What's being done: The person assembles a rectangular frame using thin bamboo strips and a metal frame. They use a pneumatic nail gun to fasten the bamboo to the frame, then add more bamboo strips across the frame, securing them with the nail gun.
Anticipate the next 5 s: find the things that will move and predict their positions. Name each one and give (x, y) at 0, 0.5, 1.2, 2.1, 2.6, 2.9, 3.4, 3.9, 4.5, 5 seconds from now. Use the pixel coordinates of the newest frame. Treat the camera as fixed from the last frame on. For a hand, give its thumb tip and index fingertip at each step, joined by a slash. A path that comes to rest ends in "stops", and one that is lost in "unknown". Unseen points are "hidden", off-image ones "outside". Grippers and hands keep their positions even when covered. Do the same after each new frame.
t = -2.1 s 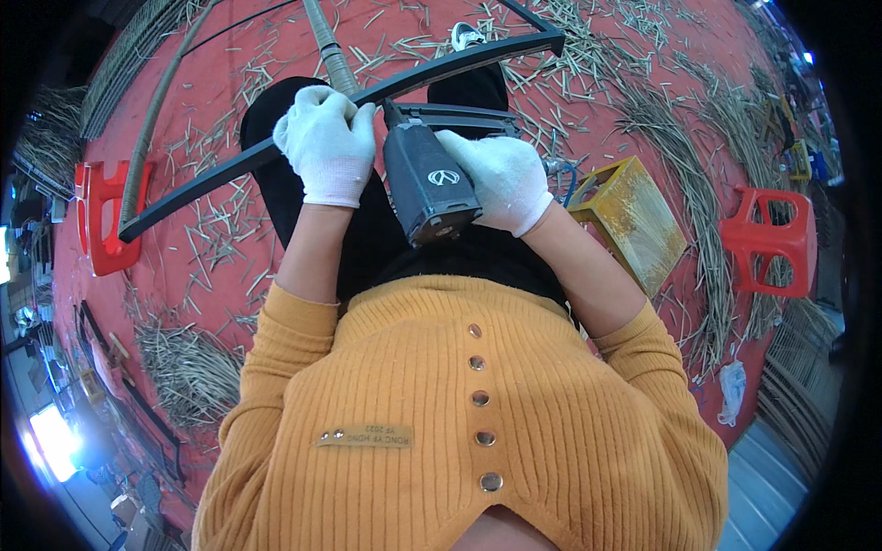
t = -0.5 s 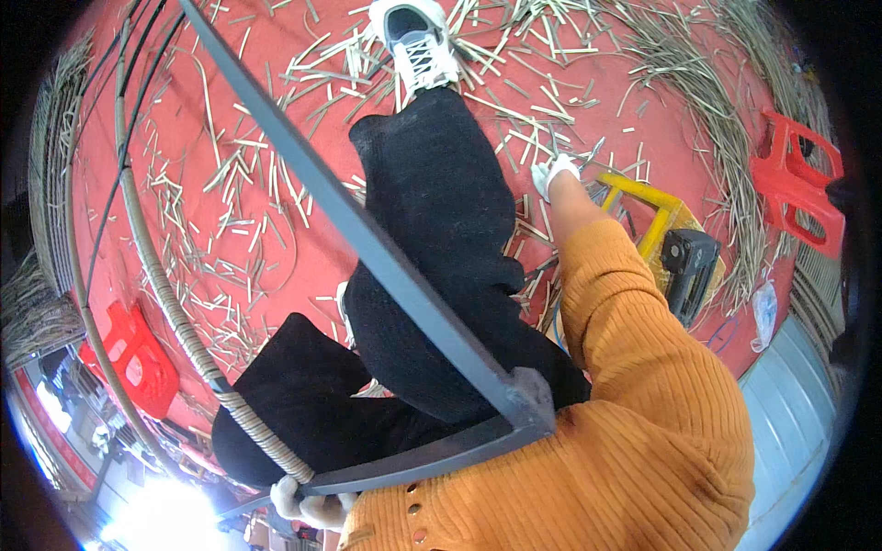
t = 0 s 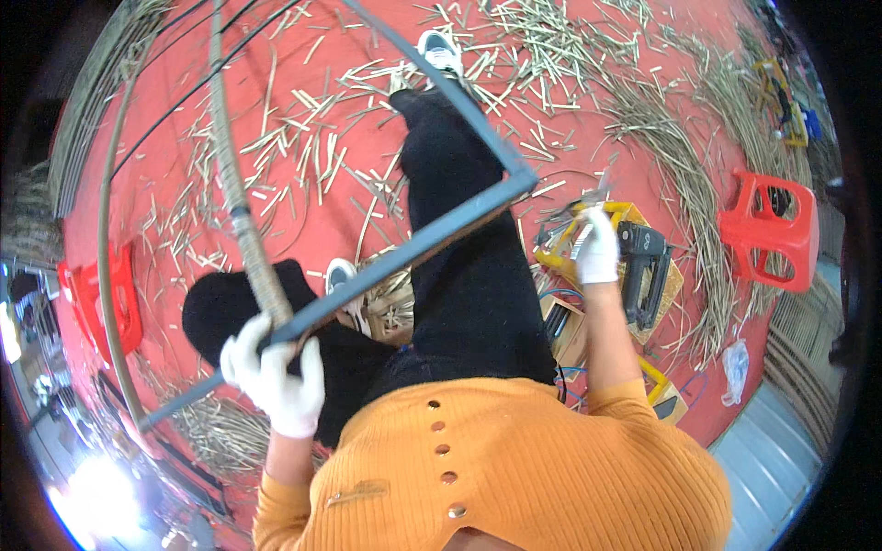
rectangular metal frame with bamboo poles: (234, 193) (261, 140) (259, 104) (203, 135) (276, 91) (298, 71) outside stops
metal scissors: (590, 202) (396, 300) (443, 281) (300, 173) hidden hidden hidden hidden hidden hidden
left hand: (300, 344)/(289, 353) (317, 328)/(307, 335) (344, 348)/(328, 357) (205, 351)/(230, 322) (281, 291)/(313, 274) (257, 256)/(279, 234) (314, 185)/(327, 190) (258, 164)/(279, 155) (342, 91)/(359, 77) (459, 76)/(423, 66)
right hand: (587, 211)/(583, 205) (404, 314)/(408, 291) (438, 302)/(456, 282) (281, 131)/(277, 147) (356, 145)/(346, 155) (379, 145)/(385, 141) (305, 406)/(309, 390) (308, 430)/(308, 415) (652, 143)/(648, 140) (655, 199)/(666, 199)

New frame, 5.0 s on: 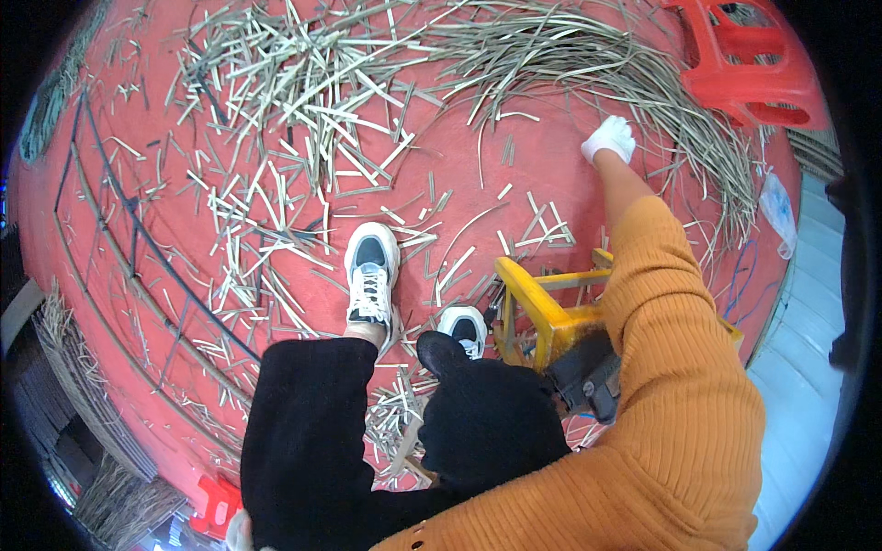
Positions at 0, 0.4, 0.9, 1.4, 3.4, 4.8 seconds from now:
bundle of long thin bamboo strips: (606, 58) (601, 54) (577, 146) (609, 92) (412, 63) (214, 452)
left hand: (270, 550)/(245, 524) outside/(233, 525) outside/(251, 534) (312, 548)/(287, 540) (133, 428)/(119, 419) (169, 443)/(166, 434)
right hand: (600, 132)/(613, 119) (595, 101)/(602, 55) (597, 168)/(596, 160) (676, 227)/(697, 234) unknown

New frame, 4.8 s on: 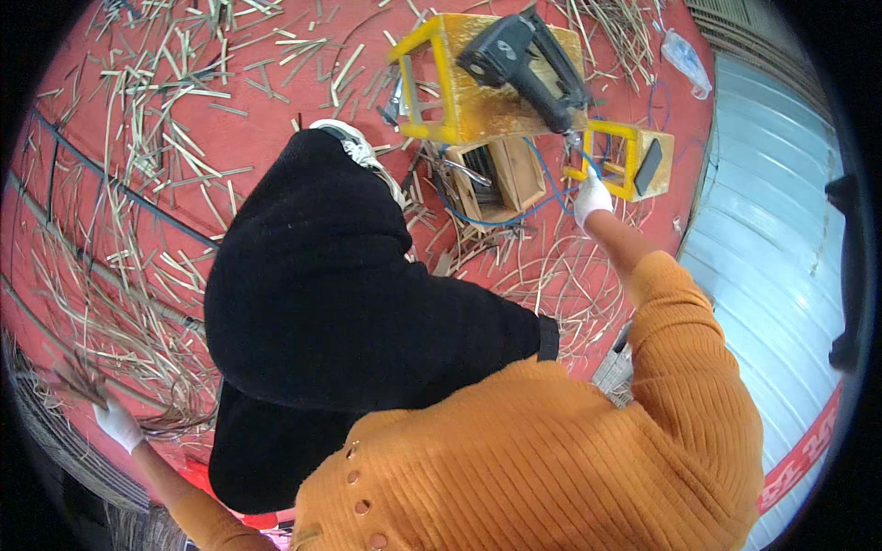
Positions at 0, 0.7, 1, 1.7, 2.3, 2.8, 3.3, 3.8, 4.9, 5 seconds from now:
black pneumatic nail gun: (524, 66) (524, 66) (524, 66) (513, 33) (230, 124) (224, 135) (195, 260) (221, 299) (228, 302) (231, 304)
bundle of long thin bamboo strips: (145, 386) (206, 518) (230, 538) (215, 502) (263, 448) (290, 374) (289, 373) (291, 354) (298, 344) (298, 345)
left hand: (97, 386)/(96, 381) (205, 505)/(208, 484) (240, 524)/(225, 507) outside (208, 394)/(210, 392) (248, 295)/(251, 288) (261, 322)/(261, 310) (268, 301)/(270, 295) (273, 294)/(275, 290) (271, 292)/(273, 289)
right hand: (558, 185)/(555, 185) (224, 535)/(202, 514) outside/(246, 540) (528, 64)/(535, 20) (258, 131)/(271, 125) (242, 147)/(241, 134) (217, 262)/(224, 252) (237, 300)/(238, 287) (247, 302)/(244, 290) (250, 304)/(246, 292)

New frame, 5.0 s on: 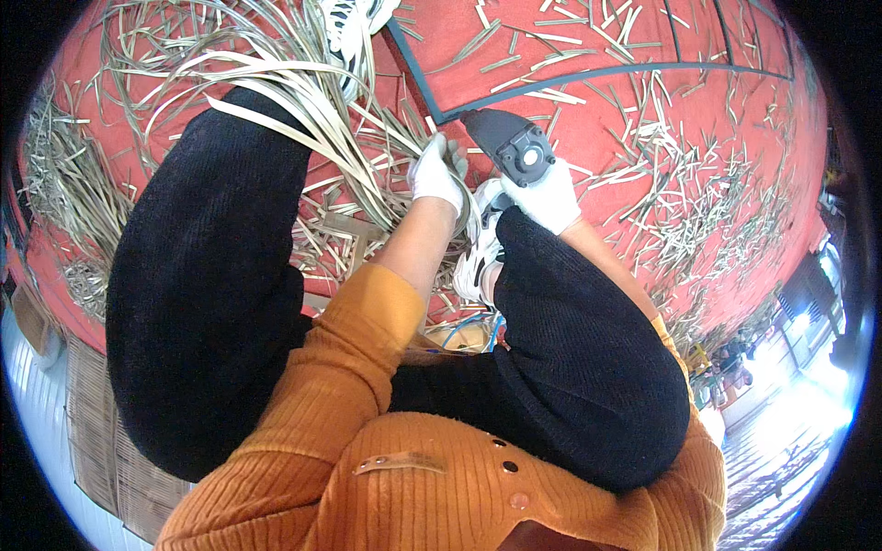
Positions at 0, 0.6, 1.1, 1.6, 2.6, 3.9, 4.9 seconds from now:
rectangular metal frame with bamboo poles: (517, 41) (517, 41) (517, 41) (517, 41) (517, 41) (517, 41) outside
black pneumatic nail gun: (513, 145) (492, 159) (486, 153) (485, 147) (528, 145) (497, 145) (606, 214)
bundle of long thin bamboo strips: (328, 127) (351, 118) (350, 117) (346, 114) (328, 127) (350, 128) hidden
left hand: (438, 136)/(438, 138) (462, 134)/(464, 132) (458, 141)/(474, 131) (445, 134)/(454, 132) (450, 127)/(450, 128) (462, 130)/(476, 123) unknown
right hand: (501, 175)/(509, 168) (489, 182)/(493, 162) (484, 180)/(488, 155) (485, 173)/(491, 155) (511, 175)/(517, 169) (493, 170)/(500, 154) (497, 74)/(501, 72)

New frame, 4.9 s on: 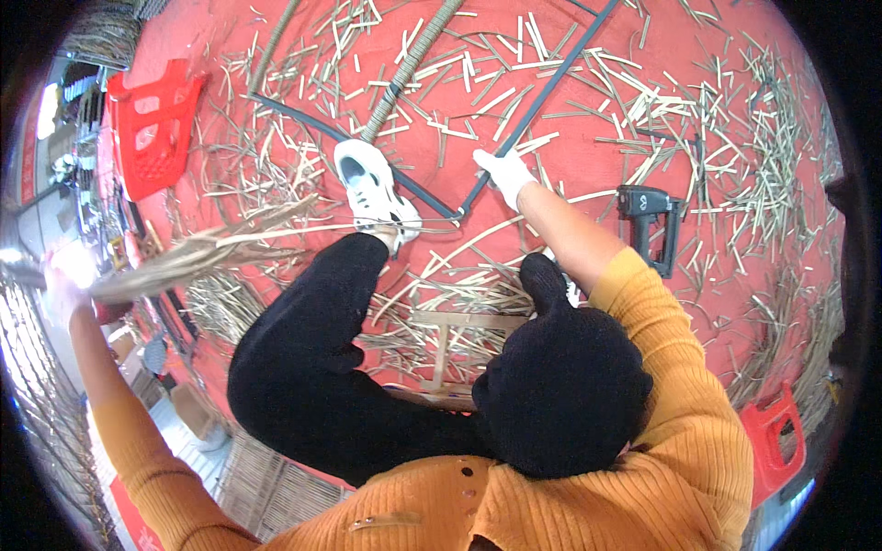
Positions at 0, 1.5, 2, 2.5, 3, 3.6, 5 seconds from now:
rectangular metal frame with bamboo poles: (427, 48) (451, 120) stops
black pneumatic nail gun: (648, 220) (648, 220) (648, 220) (648, 220) (648, 220) (646, 221) (567, 265)
bundle of long thin bamboo strips: (172, 264) (507, 225) (495, 216) (502, 219) (499, 218) (414, 192) (416, 208)
left hand: (54, 242)/(64, 229) (554, 194)/(555, 202) (563, 161)/(562, 165) (566, 179)/(568, 177) (570, 187)/(569, 194) (534, 219)/(521, 211) (542, 220)/(536, 216)
right hand: (484, 158)/(494, 153) (585, 188)/(574, 182) (518, 234)/(516, 239) (576, 202)/(572, 191) (589, 195)/(591, 181) (626, 250)/(653, 238) (567, 287)/(577, 249)

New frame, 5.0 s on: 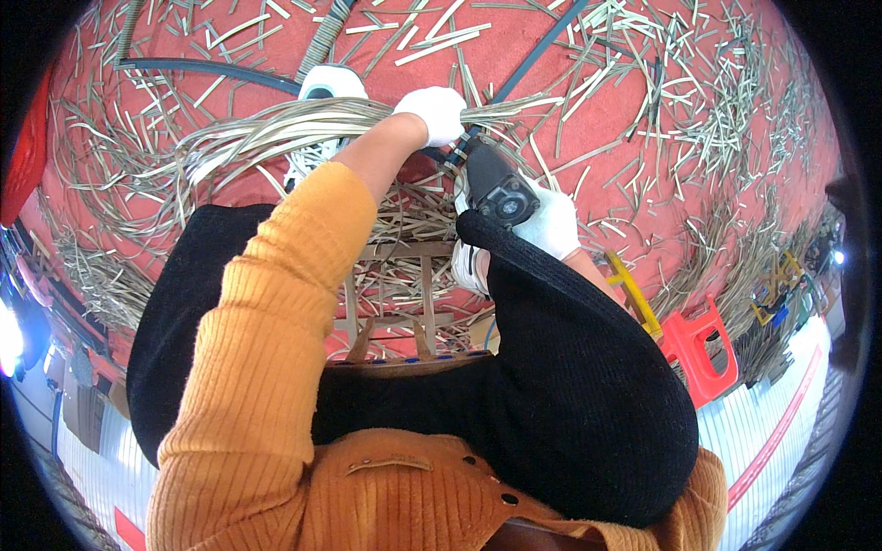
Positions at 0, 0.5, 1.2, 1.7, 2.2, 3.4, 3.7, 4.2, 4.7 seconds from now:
black pneumatic nail gun: (499, 186) (490, 185) (503, 180) (508, 179) (505, 175) (518, 166) (518, 168) (519, 165) (513, 160)
left hand: (461, 128)/(451, 122) (461, 125)/(450, 120) (463, 111)/(458, 107) (468, 114)/(456, 108) (469, 113)/(459, 106) (468, 110)/(464, 101) (471, 100)/(474, 75) (471, 93)/(483, 73) (477, 93)/(480, 72)
right hand: (499, 212)/(509, 166) (497, 212)/(508, 174) (503, 205)/(513, 165) (505, 207)/(516, 165) (503, 202)/(511, 159) (515, 194)/(521, 166) (516, 195)/(521, 164) (515, 190)/(520, 157) (513, 183)/(520, 161)

